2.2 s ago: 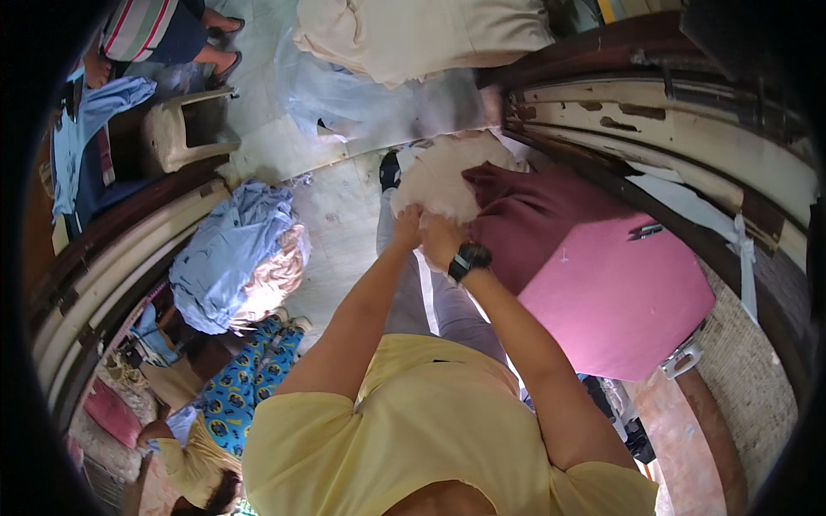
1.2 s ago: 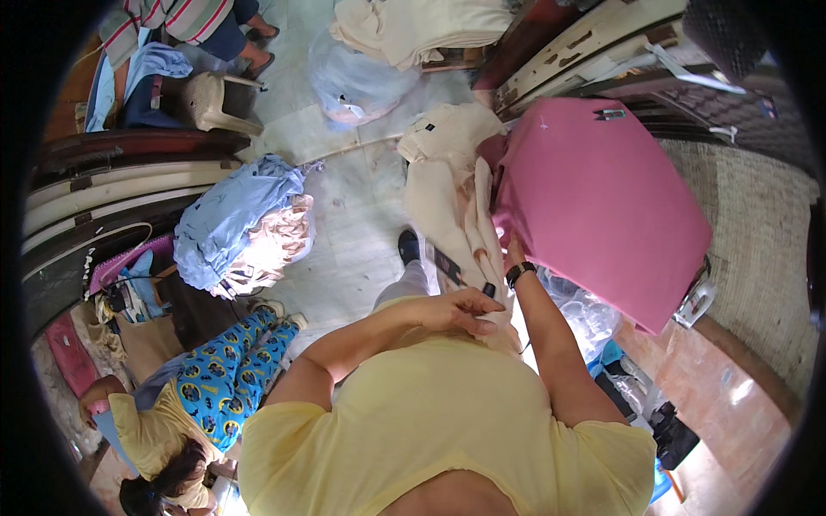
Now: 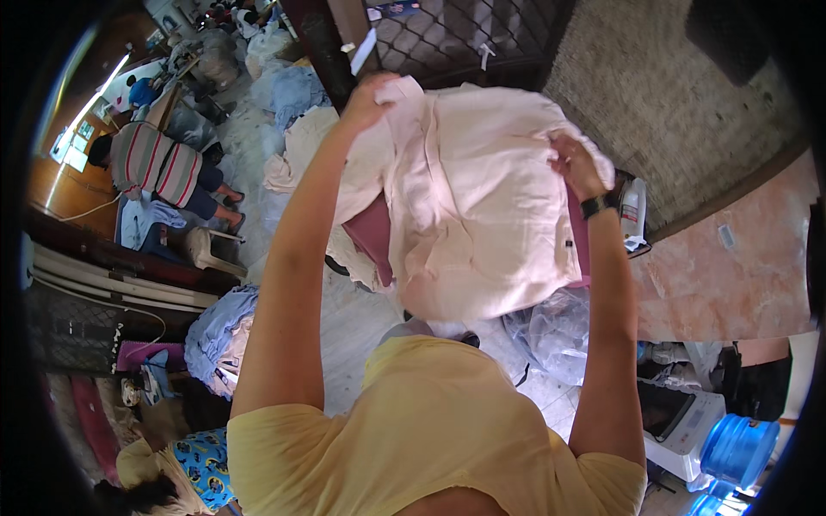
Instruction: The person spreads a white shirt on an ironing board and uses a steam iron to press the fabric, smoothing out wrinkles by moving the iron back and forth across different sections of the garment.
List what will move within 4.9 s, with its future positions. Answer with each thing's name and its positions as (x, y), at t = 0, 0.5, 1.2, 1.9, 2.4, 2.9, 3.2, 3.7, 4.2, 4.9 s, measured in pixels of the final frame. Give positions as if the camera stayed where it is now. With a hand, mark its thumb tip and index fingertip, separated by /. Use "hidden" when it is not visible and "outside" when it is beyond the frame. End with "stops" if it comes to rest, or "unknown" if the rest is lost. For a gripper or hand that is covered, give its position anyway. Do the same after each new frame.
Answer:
cream-white long-sleeved shirt: (467, 200) (470, 198) (464, 190) (474, 186) (488, 153) (446, 101) (382, 131) (484, 177) (493, 212) (488, 207)
left hand: (390, 104)/(393, 81) (471, 286)/(474, 274) (547, 252)/(543, 237) (393, 270)/(389, 261) (355, 220)/(352, 205) (187, 155)/(153, 133) (121, 266)/(119, 254) (546, 281)/(543, 274) (554, 285)/(555, 267) (367, 271)/(359, 272)
right hand: (559, 144)/(553, 142) (570, 288)/(574, 275) (556, 234)/(559, 226) (608, 138)/(613, 134) (662, 98)/(649, 88) unknown

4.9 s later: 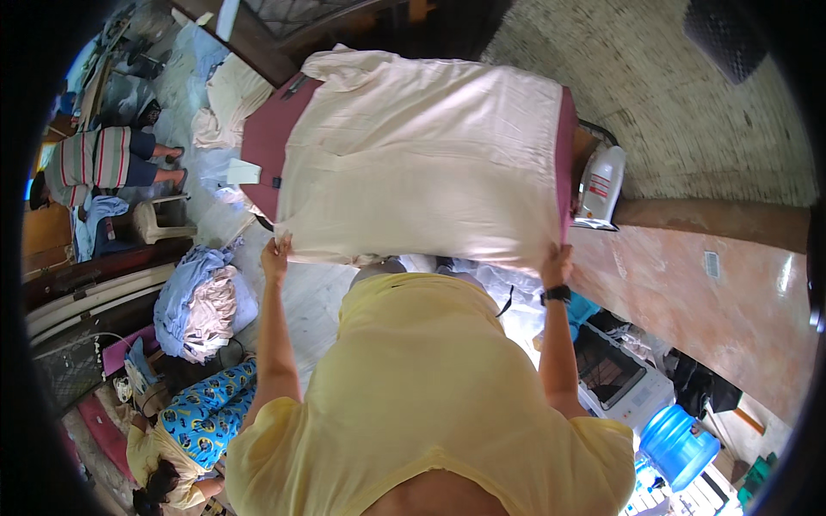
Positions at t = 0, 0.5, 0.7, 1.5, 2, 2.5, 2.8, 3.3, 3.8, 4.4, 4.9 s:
cream-white long-sleeved shirt: (423, 161) (426, 155) (434, 156) (430, 156) (427, 158) (428, 159) (426, 159) (426, 159) (424, 160) (435, 165) (455, 145)
left hand: (294, 239)/(289, 238) (327, 106)/(316, 103) (350, 91)/(338, 85) (431, 56)/(426, 59) (423, 65)/(414, 67) (419, 52)/(416, 47) (425, 55)/(423, 57) (422, 51)/(419, 53) (413, 43)/(415, 43) (360, 51)/(356, 49) (517, 109)/(534, 104)
right hand: (551, 245)/(560, 242) (538, 156)/(551, 147) (507, 105)/(517, 91) (485, 96)/(495, 88) (486, 96)/(496, 88) (485, 96)/(495, 87) (484, 96)/(494, 88) (485, 96)/(494, 88) (483, 96)/(493, 88) (552, 87)/(554, 83) (549, 210)/(559, 206)

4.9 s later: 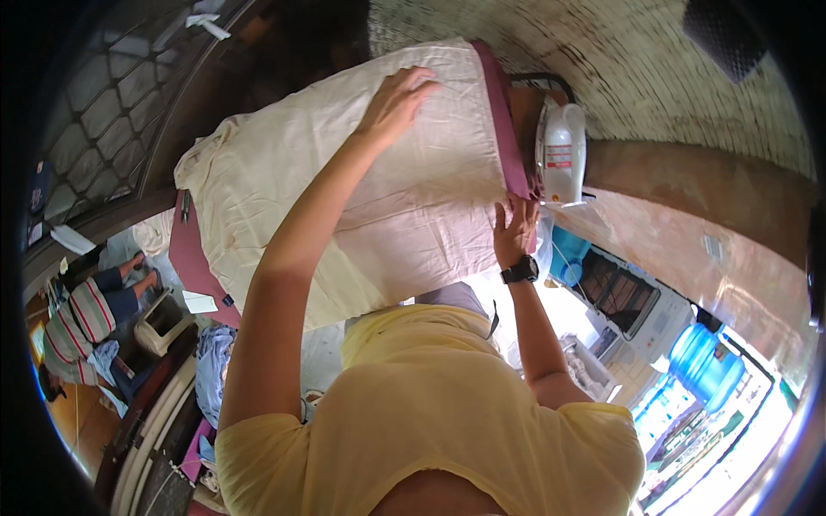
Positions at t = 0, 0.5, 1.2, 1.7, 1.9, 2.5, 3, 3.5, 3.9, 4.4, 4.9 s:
cream-white long-sleeved shirt: (361, 187) (387, 194) (345, 194) (349, 200) (349, 195) (353, 196) (353, 203) (348, 208) (344, 204) stops
white steam iron: (561, 154) (561, 154) (561, 154) (561, 154) (561, 154) (561, 154) (561, 154) (557, 149) (487, 204) (484, 201) (454, 205)
left hand: (416, 101)/(435, 87) (479, 107)/(484, 105) (208, 228)/(198, 233) (246, 319)/(232, 323) (277, 334)/(267, 326) (264, 315)/(253, 324) (488, 239)/(499, 202) (463, 244)/(470, 223) (263, 271)/(254, 273) (250, 253)/(245, 261) (245, 255)/(240, 265)
right hand: (500, 202)/(510, 193) (505, 202)/(513, 196) (446, 176)/(451, 143) (522, 241)/(533, 238) (520, 256)/(528, 243) (529, 249)/(534, 245) (504, 185)/(513, 176) (560, 126)/(562, 138) (491, 217)/(505, 190) (492, 219)/(495, 191) (461, 226)/(472, 194)

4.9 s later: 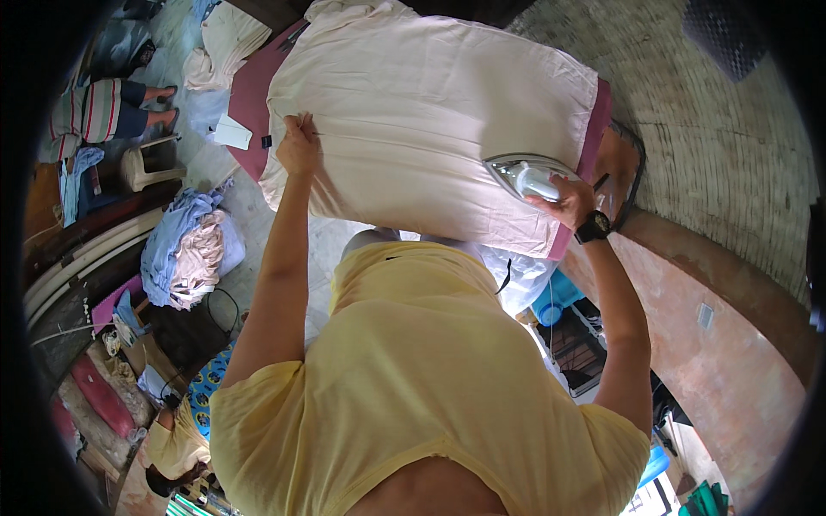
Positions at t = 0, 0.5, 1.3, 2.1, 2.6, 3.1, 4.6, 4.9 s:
cream-white long-sleeved shirt: (426, 126) (406, 130) (418, 127) (416, 129) (407, 123) (412, 109) (390, 117) (390, 112)
white steam iron: (532, 181) (459, 145) (502, 178) (476, 165) (432, 149) (331, 130) (314, 143) (305, 150)
left hand: (310, 118)/(299, 124) (313, 116)/(303, 123) (304, 117)/(292, 125) (304, 115)/(293, 123) (306, 114)/(292, 121) (301, 115)/(293, 121) (289, 158)/(284, 154) (288, 170)/(282, 164)
right hand: (529, 199)/(548, 181) (457, 160)/(487, 146) (499, 197)/(519, 180) (473, 183)/(494, 163) (430, 167)/(458, 149) (321, 140)/(355, 121) (305, 153)/(332, 125) (301, 165)/(330, 137)

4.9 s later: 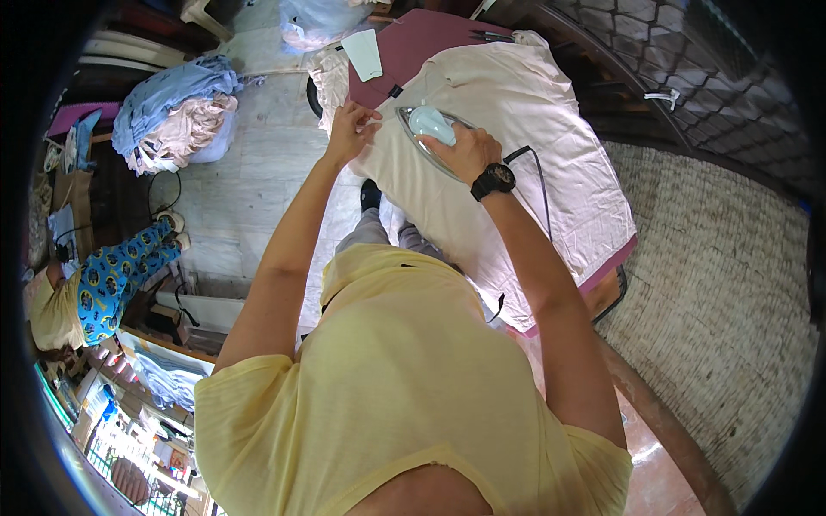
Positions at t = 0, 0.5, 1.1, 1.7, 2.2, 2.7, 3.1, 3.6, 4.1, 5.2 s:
cream-white long-sleeved shirt: (501, 155) (504, 154) (509, 163) (498, 170) (511, 172) (511, 185) (504, 182) stops
white steam iron: (432, 132) (470, 143) (464, 131) (503, 193) (496, 188) (547, 264) (534, 245) (539, 255) (539, 255) (517, 223)
left hand: (379, 125)/(378, 115) (378, 125)/(378, 116) (377, 125)/(378, 114) (409, 116)/(402, 106) (441, 107)/(420, 94) (436, 105)/(416, 88) (432, 102)/(411, 87) (437, 98)/(420, 88) (430, 92)/(416, 90) (426, 93)/(412, 90)
right hand: (423, 142)/(456, 138) (463, 146)/(487, 149) (458, 129)/(480, 139) (498, 199)/(518, 200) (492, 192)/(507, 193) (553, 271)/(549, 273) (547, 250)/(540, 254) (555, 262)/(549, 268) (553, 261)/(547, 272) (533, 229)/(527, 239)

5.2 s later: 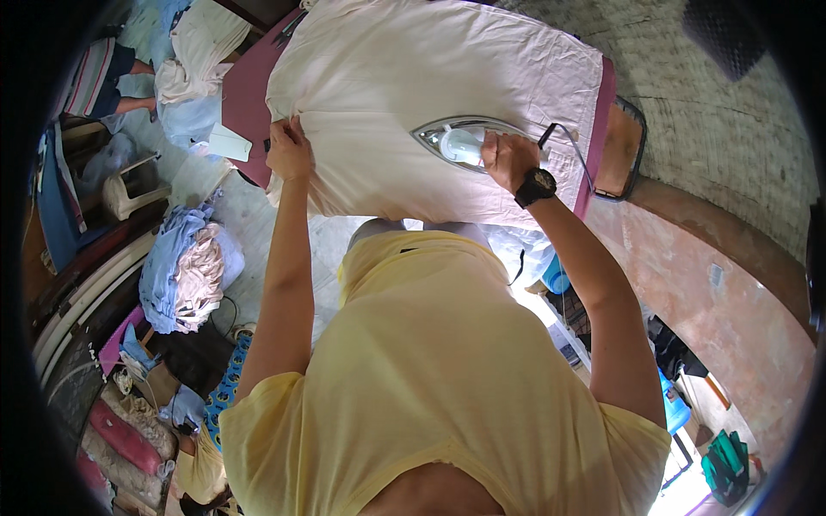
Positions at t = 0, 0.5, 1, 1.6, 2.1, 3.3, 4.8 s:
cream-white long-sleeved shirt: (429, 111) (442, 105) (432, 103) (429, 103) (426, 105) (482, 121) (462, 105)
white steam iron: (466, 143) (474, 141) (530, 159) (518, 159) (530, 160) (618, 203) (624, 168)
left hand: (296, 117)/(287, 125) (294, 115)/(283, 125) (292, 116)/(280, 125) (292, 114)/(279, 125) (290, 115)/(277, 125) (455, 79)/(461, 64) outside
right hand: (483, 137)/(490, 148) (484, 143)/(488, 147) (542, 158)/(543, 162) (536, 161)/(537, 163) (540, 162)/(541, 161) (637, 186)/(625, 200) (578, 118)/(593, 117)

